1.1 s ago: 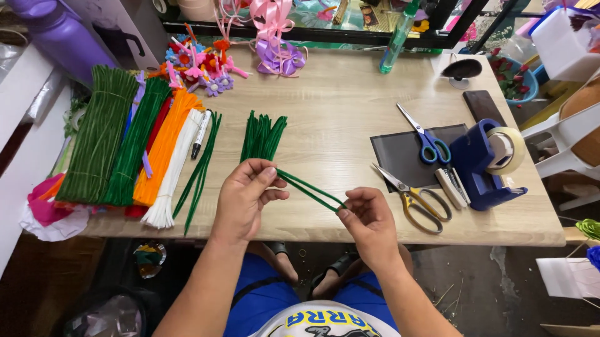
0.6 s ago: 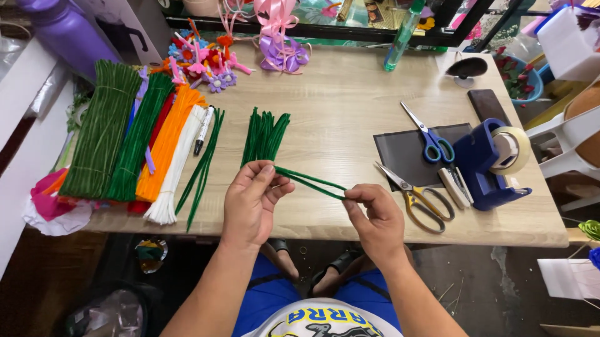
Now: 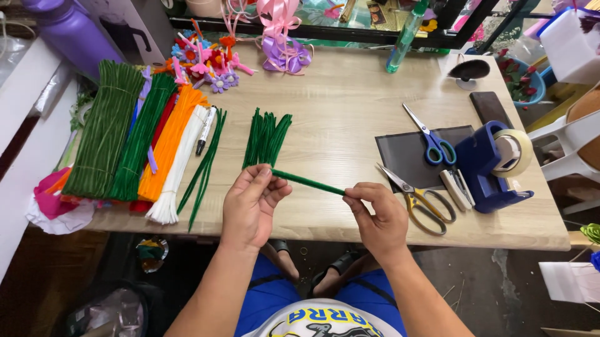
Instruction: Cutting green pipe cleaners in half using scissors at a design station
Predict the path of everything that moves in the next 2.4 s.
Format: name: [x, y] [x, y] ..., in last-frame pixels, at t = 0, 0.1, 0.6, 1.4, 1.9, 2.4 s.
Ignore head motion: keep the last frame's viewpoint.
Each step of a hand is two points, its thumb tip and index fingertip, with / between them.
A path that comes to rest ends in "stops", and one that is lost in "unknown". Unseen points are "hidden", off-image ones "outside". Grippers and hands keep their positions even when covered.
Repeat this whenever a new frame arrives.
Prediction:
folded green pipe cleaner: [307, 182] [306, 185] [289, 191] [273, 180] [295, 201] hidden
yellow-handled scissors: [416, 198] [416, 198] [413, 195] [325, 243] [316, 229] [364, 226]
left hand: [265, 171]/[267, 169] [265, 171]/[266, 168] [291, 196]/[300, 200] [276, 184]/[292, 181] [295, 206]/[302, 203] [262, 162]/[272, 162]
right hand: [345, 196]/[348, 191] [345, 199]/[347, 193] [411, 206]/[420, 191] [341, 261]/[314, 249] [334, 238]/[304, 240] [366, 238]/[351, 239]

